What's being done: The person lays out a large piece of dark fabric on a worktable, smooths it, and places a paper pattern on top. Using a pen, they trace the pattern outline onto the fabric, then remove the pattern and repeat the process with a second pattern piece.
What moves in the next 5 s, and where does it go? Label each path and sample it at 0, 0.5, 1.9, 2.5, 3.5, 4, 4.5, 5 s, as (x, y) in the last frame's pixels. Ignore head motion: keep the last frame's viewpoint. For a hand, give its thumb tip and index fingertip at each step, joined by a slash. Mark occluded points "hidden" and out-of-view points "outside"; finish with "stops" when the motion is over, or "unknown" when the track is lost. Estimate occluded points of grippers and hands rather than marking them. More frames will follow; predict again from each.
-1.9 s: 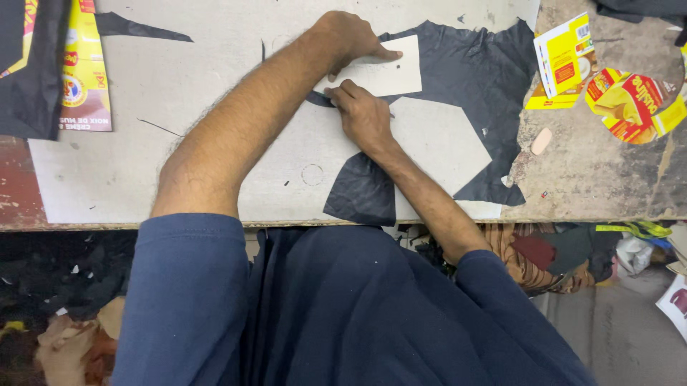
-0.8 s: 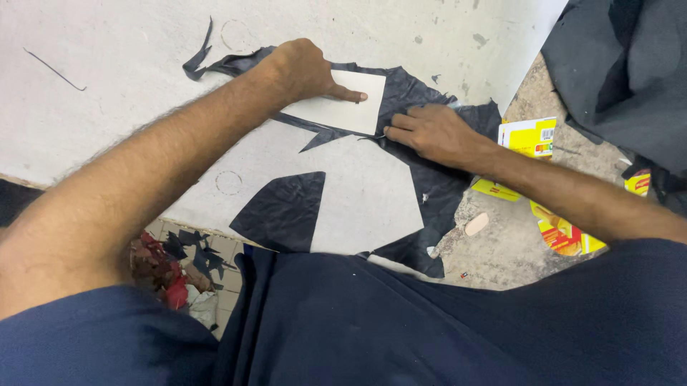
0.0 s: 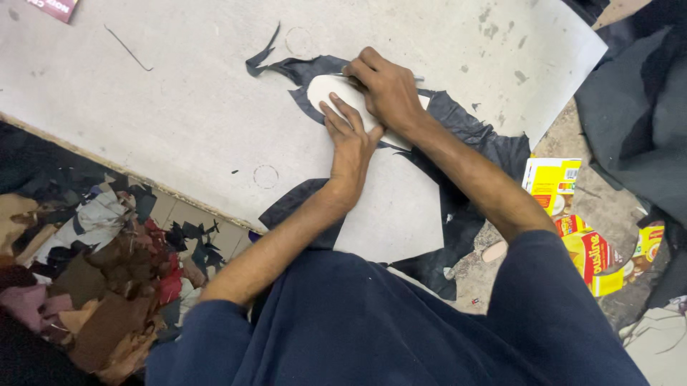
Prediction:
white paper pattern: (360, 107) (360, 107) (360, 107) (360, 107) (396, 5) (448, 51) stops
teal pen-like tool: (416, 79) (408, 75) (318, 100) hidden (444, 16) (439, 98) (447, 292) (439, 265)
large dark fabric piece: (470, 161) (470, 161) (470, 161) (470, 161) (470, 161) (470, 161) (469, 199) (485, 215)
wedge-shaped dark fabric scrap: (301, 209) (301, 209) (301, 209) (301, 209) (301, 209) (301, 209) (317, 238) (345, 268)
thin dark fabric strip: (284, 68) (284, 68) (284, 68) (284, 68) (191, 109) hidden hidden hidden
dark fabric cutout: hidden hidden hidden hidden (388, 40) (425, 52) stops
left hand: (359, 126)/(367, 107) (353, 154)/(354, 122) (351, 97)/(377, 95) (378, 92)/(363, 80) (159, 158)/(150, 163) (165, 248)/(145, 247) (320, 240)/(312, 227) (472, 139)/(490, 86)
right hand: (354, 77)/(349, 71) (346, 83)/(345, 73) (317, 100)/(326, 86) (354, 142)/(345, 123) (426, 33)/(446, 14) (429, 109)/(447, 90) (444, 290)/(452, 283) (428, 260)/(444, 265)

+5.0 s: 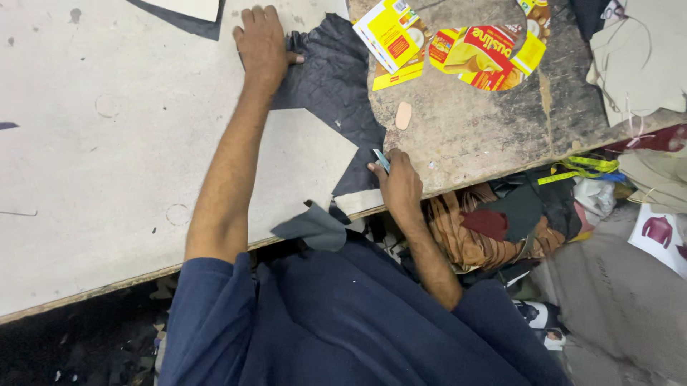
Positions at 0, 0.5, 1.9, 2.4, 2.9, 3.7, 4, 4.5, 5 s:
white paper pattern: (188, 6) (188, 6) (188, 6) (188, 43) (188, 78) (219, 165) (217, 166) (234, 132) (230, 154)
teal pen-like tool: (382, 161) (376, 169) (285, 182) (262, 129) (235, 64) (251, 179) (259, 186) (288, 189) (304, 181)
large dark fabric piece: (333, 86) (301, 84) (147, 181) (143, 196) stops
left hand: (307, 49)/(270, 0) (242, 62)/(230, 59) (271, 236)/(280, 177) (194, 135)/(184, 102) (186, 130)/(182, 107) (217, 157)/(210, 131) (225, 187)/(204, 129) (214, 191)/(168, 144) (193, 140)/(194, 118)
right hand: (369, 164)/(387, 157) (367, 166)/(374, 163) (273, 182)/(283, 166) unknown

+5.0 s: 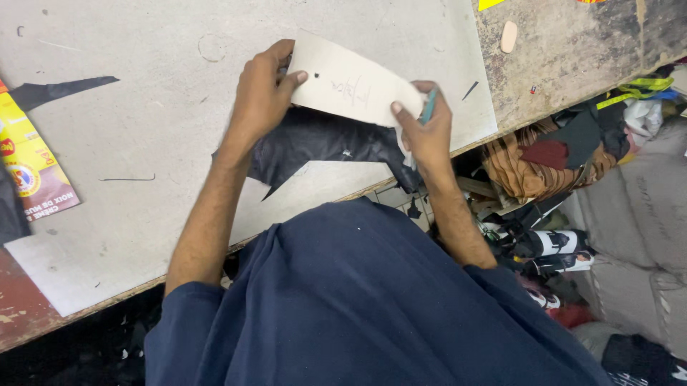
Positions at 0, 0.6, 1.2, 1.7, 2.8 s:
white paper pattern: (352, 86) (322, 100) (318, 102) (313, 96) (324, 96)
teal pen-like tool: (427, 109) (364, 162) (365, 157) (347, 140) (364, 163)
large dark fabric piece: (306, 134) (306, 134) (289, 121) (289, 127) (303, 120)
left hand: (306, 75)/(303, 50) (290, 74)/(285, 57) (267, 72)/(254, 59) (264, 96)/(258, 100) (331, 121)/(304, 77)
right hand: (391, 107)/(398, 100) (363, 164)/(364, 142) (367, 161)/(365, 146) (367, 137)/(334, 114) (378, 163)/(360, 144)

